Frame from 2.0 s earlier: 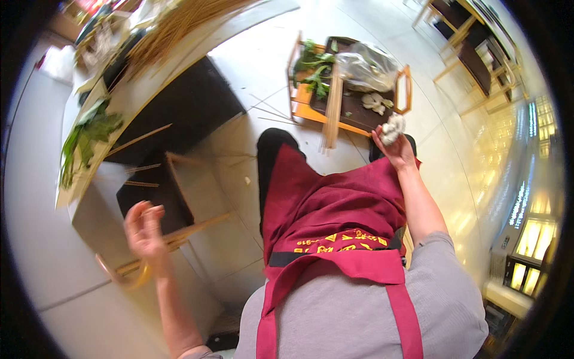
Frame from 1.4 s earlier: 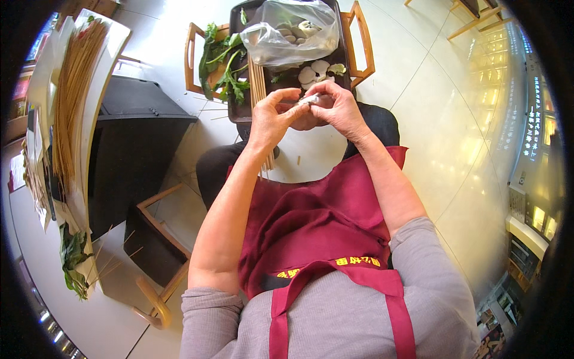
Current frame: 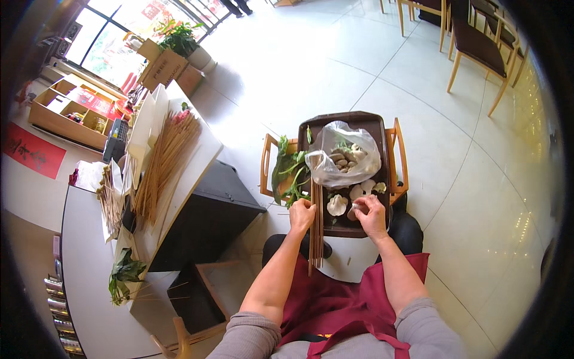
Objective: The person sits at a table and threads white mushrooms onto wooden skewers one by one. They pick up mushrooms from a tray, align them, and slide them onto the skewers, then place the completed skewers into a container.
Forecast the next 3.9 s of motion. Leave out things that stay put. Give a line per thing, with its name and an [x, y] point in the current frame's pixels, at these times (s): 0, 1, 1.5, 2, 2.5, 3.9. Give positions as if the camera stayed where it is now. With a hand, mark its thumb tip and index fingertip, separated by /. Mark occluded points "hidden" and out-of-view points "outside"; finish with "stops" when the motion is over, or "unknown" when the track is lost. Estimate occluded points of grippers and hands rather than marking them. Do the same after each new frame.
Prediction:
wooden skewer: [294, 208] [288, 198] [290, 214] [309, 235] [308, 269] [316, 278]
wooden skewer: hidden [290, 194] [289, 211] [303, 230] [301, 259] [312, 268]
wooden skewer: hidden [287, 194] [287, 209] [299, 228] [294, 251] [305, 263]
large grey oyster mushroom: [355, 212] [339, 214] stops
white oyster mushroom: hidden [360, 201] [361, 192] [348, 211] [335, 243] [336, 258]
left hand: [313, 205]/[308, 206] [283, 222]/[289, 221] [282, 234]/[285, 230] [290, 259]/[288, 256] [288, 291]/[287, 289] [298, 299]/[299, 293]
right hand: [355, 210]/[357, 202] [358, 203]/[359, 199] [360, 195]/[362, 188] [350, 210]/[346, 201] [342, 234]/[329, 228] [342, 254]/[333, 245]

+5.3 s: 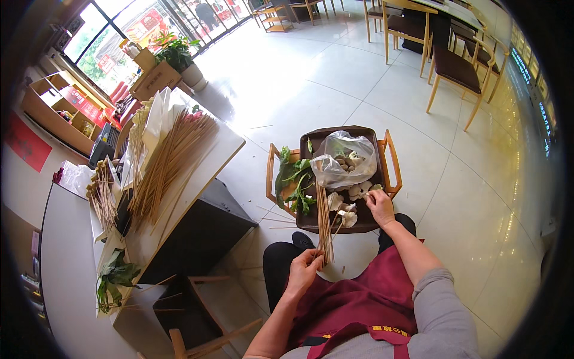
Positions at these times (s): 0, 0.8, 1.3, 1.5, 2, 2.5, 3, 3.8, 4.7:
wooden skewer: [333, 238] [336, 253] [335, 257] [336, 252] [338, 255] [337, 257] [340, 257] [345, 233] [339, 240]
wooden skewer: [327, 233] [331, 246] [330, 250] [329, 247] [335, 247] [333, 250] [337, 250] [344, 226] [333, 218]
wooden skewer: [322, 230] [327, 241] [325, 245] [323, 243] [327, 240] [328, 242] [331, 242] [340, 220] [330, 216]
white oyster mushroom: [348, 218] [360, 227] [360, 229] [360, 227] [361, 232] [361, 234] [363, 236] [361, 216] [359, 216]
small white mushroom piece: [369, 196] [365, 212] [364, 214] [357, 216] [364, 217] [364, 219] [367, 225] [364, 212] [361, 212]
left hand: [322, 257]/[323, 253] [321, 274]/[322, 268] [320, 277]/[321, 270] [319, 279]/[319, 273] [319, 283]/[319, 275] [318, 282]/[319, 277] [322, 280]/[322, 274] [335, 245]/[336, 244] [323, 241]/[321, 241]
right hand: [367, 198]/[368, 195] [373, 206]/[364, 211] [369, 210]/[360, 214] [369, 213]/[356, 217] [371, 212]/[356, 216] [370, 216]/[356, 219] [370, 223]/[358, 225] [376, 201]/[370, 194] [366, 191]/[365, 187]

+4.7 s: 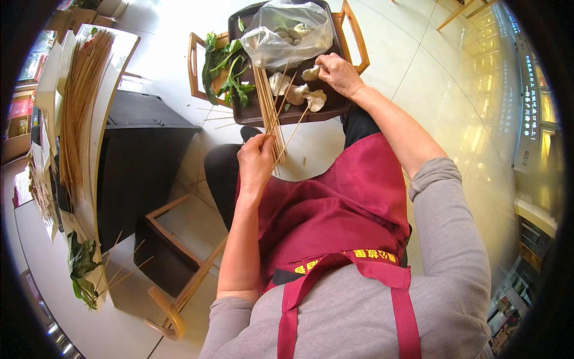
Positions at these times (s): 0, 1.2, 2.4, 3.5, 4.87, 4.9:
wooden skewer: [292, 133] [292, 137] [291, 141] [287, 142] [277, 134] [276, 134]
wooden skewer: [281, 106] [292, 129] [291, 137] [284, 135] [276, 135] [275, 136]
wooden skewer: [275, 103] [280, 113] [283, 117] [270, 126] [261, 127] [261, 128]
white oyster mushroom: [311, 74] [318, 97] [326, 111] [304, 114] [294, 110] [293, 111]
small white mushroom piece: [320, 65] [320, 65] [320, 65] [320, 65] [306, 72] [304, 71]
left hand: [271, 138]/[270, 137] [270, 167]/[272, 154] [272, 174]/[272, 162] [270, 168]/[270, 159] [263, 166]/[265, 156] [263, 166]/[264, 156]
right hand: [321, 69]/[319, 65] [324, 91]/[309, 77] [331, 91]/[315, 85] [325, 89]/[315, 84] [307, 72]/[309, 70] [307, 73]/[309, 70]

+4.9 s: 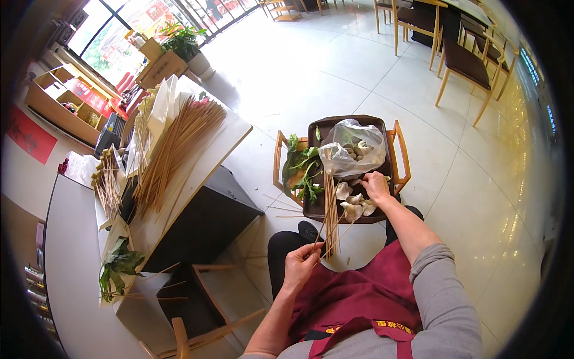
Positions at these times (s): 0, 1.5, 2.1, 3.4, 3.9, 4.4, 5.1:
wooden skewer: [334, 230] [321, 236] [320, 236] [339, 235] [338, 238] [339, 239] [349, 233]
wooden skewer: [324, 222] [326, 220] [323, 218] [323, 219] [324, 223] [327, 224] [340, 218]
white oyster mushroom: [352, 212] [353, 202] [352, 202] [356, 205] [356, 209] [357, 215] [373, 205]
small white mushroom piece: [361, 181] [355, 190] [353, 190] [353, 193] [351, 201] [352, 207] [373, 199]
right hand: [363, 183]/[365, 180] [361, 186]/[356, 183] [362, 185]/[359, 183] [361, 188]/[354, 188] [359, 198]/[353, 195] [360, 202]/[354, 202] [379, 196]/[374, 193]

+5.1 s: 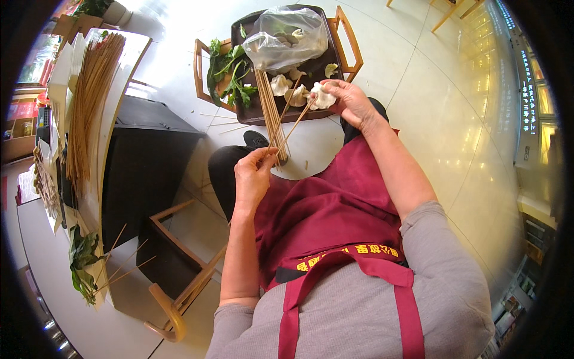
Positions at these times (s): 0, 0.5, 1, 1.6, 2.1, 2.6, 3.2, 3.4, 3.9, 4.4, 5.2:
wooden skewer: [291, 131] [289, 133] [278, 136] [247, 127] stops
wooden skewer: [282, 117] [289, 111] [257, 119] [236, 104] [263, 123] [262, 139] [262, 147] [260, 152] [267, 141] [275, 136] [283, 126]
large grey oyster mushroom: [297, 96] [297, 96] [295, 101] [294, 75] [303, 82] [303, 84] [301, 92] [292, 110] [297, 106] [303, 104] [309, 94]
white oyster mushroom: [321, 98] [314, 100] [312, 99] [309, 98] hidden hidden hidden hidden hidden hidden hidden
left hand: [273, 156]/[275, 148] [279, 145]/[279, 140] [263, 148]/[261, 144] [249, 144]/[252, 142] [260, 152]/[259, 142] [259, 163]/[258, 151] [262, 162]/[261, 151] [264, 157]/[263, 147] [276, 150]/[274, 143] [278, 153]/[281, 148] [293, 129]/[290, 126]
right hand: [326, 85]/[319, 83] [331, 84]/[332, 74] [302, 92]/[297, 85] [305, 68]/[303, 63] [310, 67]/[301, 68] [308, 66]/[295, 71] [306, 75]/[294, 80] [298, 90]/[287, 95] [301, 100]/[292, 101] [304, 100]/[296, 100] [324, 87]/[331, 78]

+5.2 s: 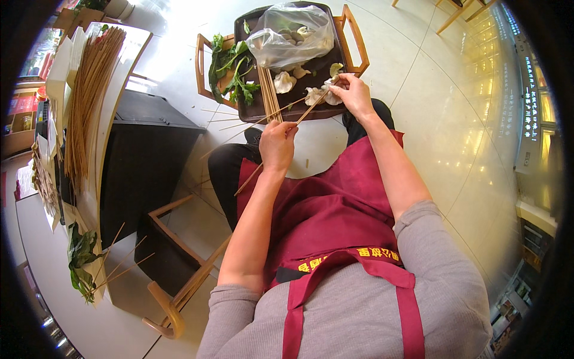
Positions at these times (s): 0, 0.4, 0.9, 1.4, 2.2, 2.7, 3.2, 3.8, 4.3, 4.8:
wooden skewer: [289, 130] [267, 137] [258, 150] stops
small bunch of wooden skewers: hidden [269, 94] [269, 94] [264, 87] [236, 76] [227, 34] [230, 38] [253, 103] [259, 109] [261, 112]
white oyster mushroom: [284, 82] [284, 82] [285, 85] [297, 76] [298, 76] [299, 73] [300, 75] [299, 79] [295, 84] [292, 85]
left hand: [295, 129]/[293, 125] [287, 126]/[283, 123] [270, 104]/[263, 109] [271, 101]/[268, 104] [243, 89]/[246, 89] [233, 69]/[240, 66] [234, 85]/[241, 77] [248, 139]/[254, 133] [254, 144]/[259, 140] [256, 144]/[259, 142]
right hand: [329, 87]/[336, 78] [292, 85]/[296, 76] [293, 84]/[298, 76] [302, 75]/[301, 67] [303, 83]/[302, 74] [301, 81]/[307, 74] [301, 78]/[308, 75] [295, 79]/[302, 73] [297, 81]/[301, 78] [295, 76]/[301, 79]

